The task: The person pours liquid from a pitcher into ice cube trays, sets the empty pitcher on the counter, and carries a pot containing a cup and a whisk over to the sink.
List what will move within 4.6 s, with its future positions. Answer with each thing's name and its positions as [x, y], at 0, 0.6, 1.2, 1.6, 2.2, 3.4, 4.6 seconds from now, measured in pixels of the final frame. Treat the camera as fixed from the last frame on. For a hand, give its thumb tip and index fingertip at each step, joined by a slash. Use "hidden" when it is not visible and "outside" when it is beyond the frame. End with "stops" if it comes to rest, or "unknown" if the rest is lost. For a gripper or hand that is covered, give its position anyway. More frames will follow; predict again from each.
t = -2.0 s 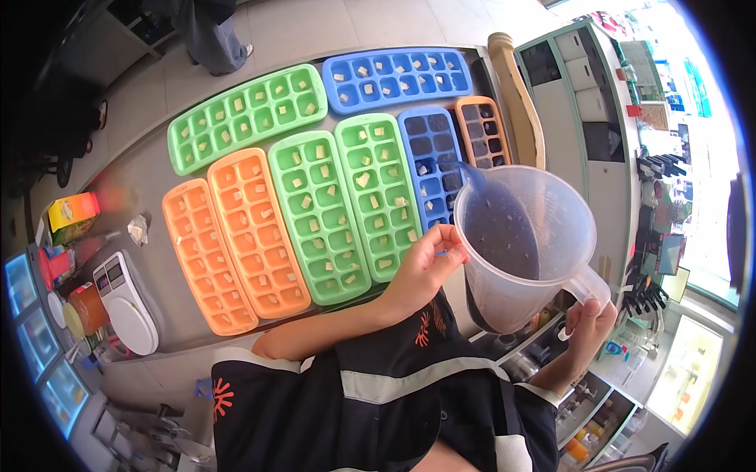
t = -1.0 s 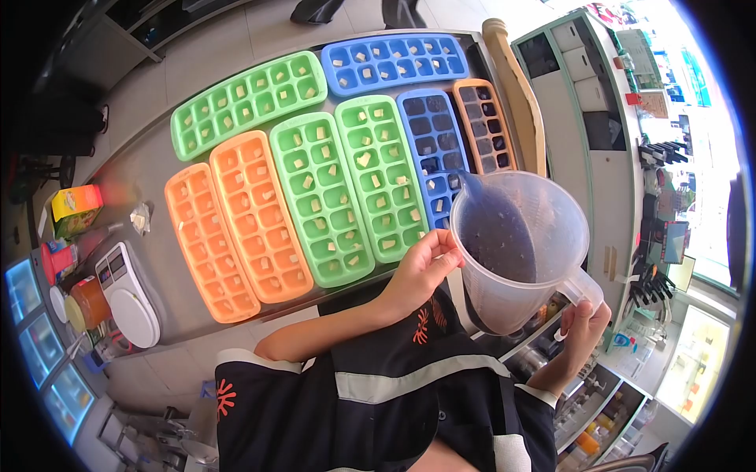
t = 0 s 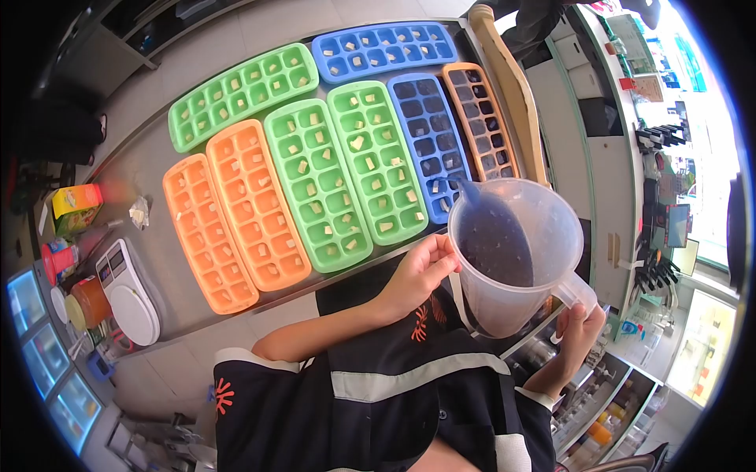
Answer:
translucent plastic pitcher: [515, 254] [515, 270] [515, 283] [522, 268] [556, 282] [463, 364] [410, 309]
left hand: [456, 257]/[457, 257] [458, 274]/[458, 276] [459, 290]/[456, 291] [467, 274]/[464, 274] [518, 292]/[488, 305] [379, 462]/[377, 423] [409, 424]/[408, 414]
right hand: [582, 305]/[564, 299] [575, 324]/[558, 324] [570, 342]/[553, 341] [577, 339]/[555, 328] [583, 373]/[570, 334] [498, 397]/[517, 403] [470, 344]/[477, 325]

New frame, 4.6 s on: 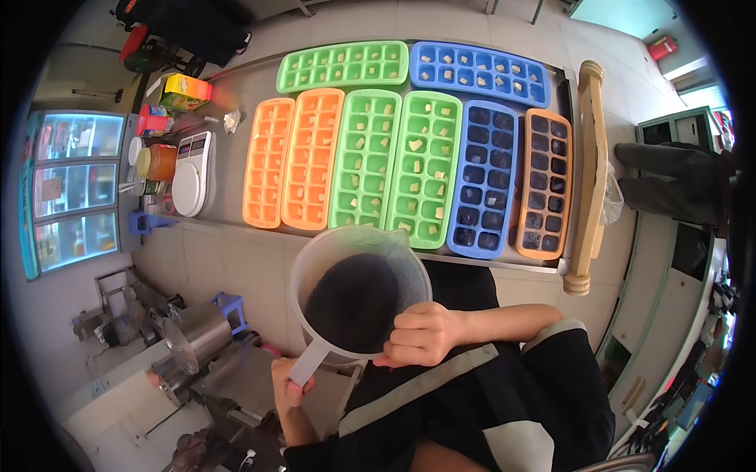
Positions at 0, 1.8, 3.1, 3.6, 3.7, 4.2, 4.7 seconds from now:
translucent plastic pitcher: [360, 293] [356, 289] [355, 253] [359, 228] [361, 222] [367, 181] [379, 148]
left hand: [290, 379]/[308, 382] [286, 369]/[308, 374] [268, 341]/[299, 339] [254, 330]/[294, 332] [252, 324]/[292, 328] [229, 291]/[276, 310] [212, 252]/[264, 289]

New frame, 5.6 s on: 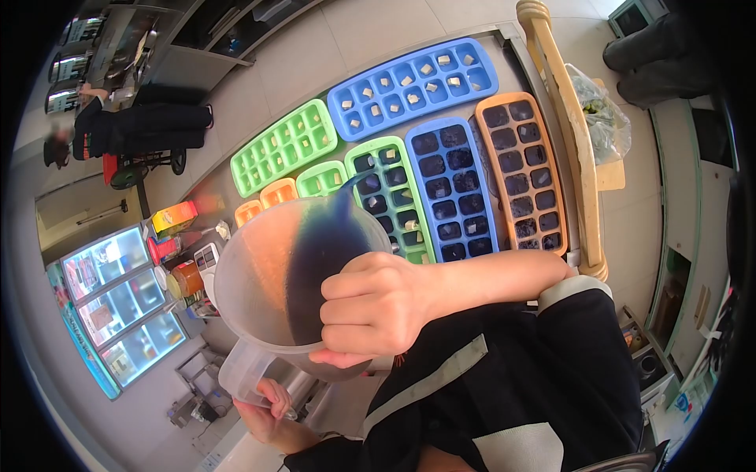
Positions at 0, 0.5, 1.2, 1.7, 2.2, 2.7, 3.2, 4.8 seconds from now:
translucent plastic pitcher: [301, 283] [302, 285] [308, 273] [315, 280] [333, 307] [354, 325] [369, 340] hidden
left hand: [227, 399]/[270, 400] [224, 402]/[275, 401] [222, 394]/[275, 397] [236, 404]/[281, 399] [266, 417]/[305, 411] [292, 424]/[327, 416] [317, 430]/[345, 422] unknown
right hand: [327, 343]/[357, 322] [323, 347]/[370, 328] [332, 336]/[382, 316] [338, 347]/[389, 327] [360, 366]/[401, 349] [383, 378]/[418, 363] [398, 391]/[427, 377] unknown

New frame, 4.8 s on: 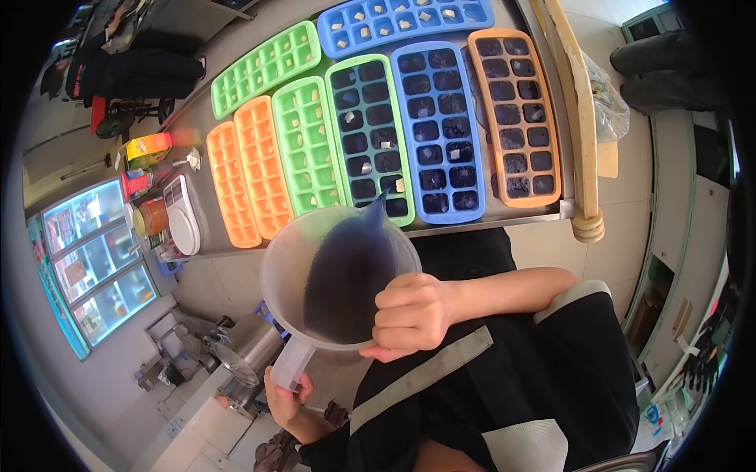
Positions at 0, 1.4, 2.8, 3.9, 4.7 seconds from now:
translucent plastic pitcher: hidden [280, 299] [276, 290] [261, 265] [253, 236]

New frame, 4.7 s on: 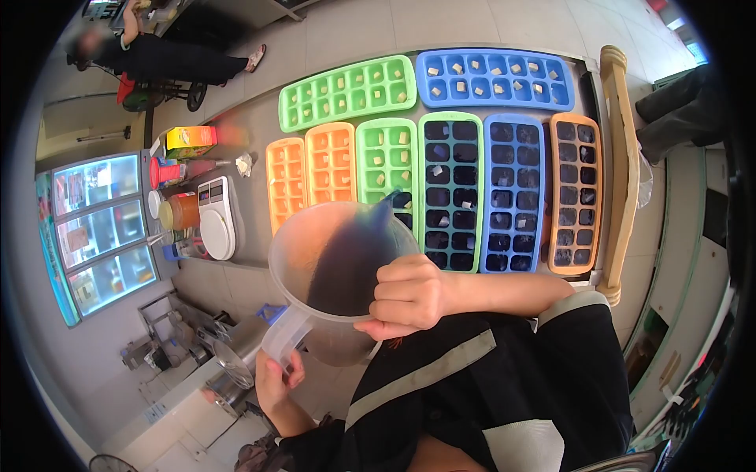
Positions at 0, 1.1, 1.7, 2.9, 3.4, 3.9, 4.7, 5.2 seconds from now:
translucent plastic pitcher: [340, 277] [326, 234] [315, 214] [311, 269] [315, 287] [327, 303] [331, 326] [331, 330]
left hand: [264, 365]/[299, 354] [224, 319]/[267, 335] [203, 305]/[246, 326] [229, 352]/[271, 361] unknown

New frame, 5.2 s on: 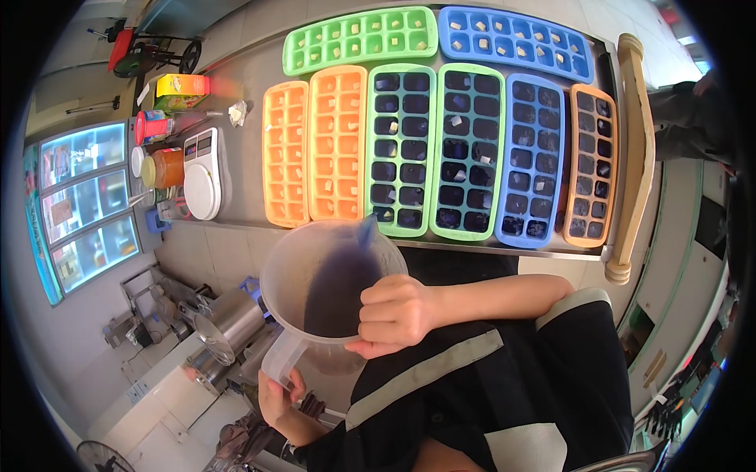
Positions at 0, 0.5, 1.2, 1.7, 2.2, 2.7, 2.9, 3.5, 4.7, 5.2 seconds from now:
translucent plastic pitcher: [332, 291] [334, 280] [332, 277] [296, 270] [278, 314] [403, 328] [430, 346] [469, 342] [476, 336] [471, 340]
orange ice cube tray: [337, 144] [337, 144] [337, 144] [337, 144] [337, 144] [337, 144] [337, 144] [339, 149] [319, 152] [318, 152]
left hand: [265, 384]/[299, 374] [262, 378]/[296, 371] [261, 377]/[296, 376] [250, 415]/[293, 400] [362, 415]/[351, 383] [330, 362]/[348, 351] [333, 268]/[351, 260] [367, 232]/[378, 242] [350, 234]/[364, 236] [352, 222]/[356, 218]
right hand: [353, 337]/[387, 326] [356, 330]/[393, 320] [355, 330]/[389, 319] [379, 377]/[376, 387] [290, 431]/[306, 387] [391, 451]/[397, 439] [399, 459]/[402, 451] [429, 454]/[436, 445] [444, 444]/[449, 431] [436, 444]/[445, 430]

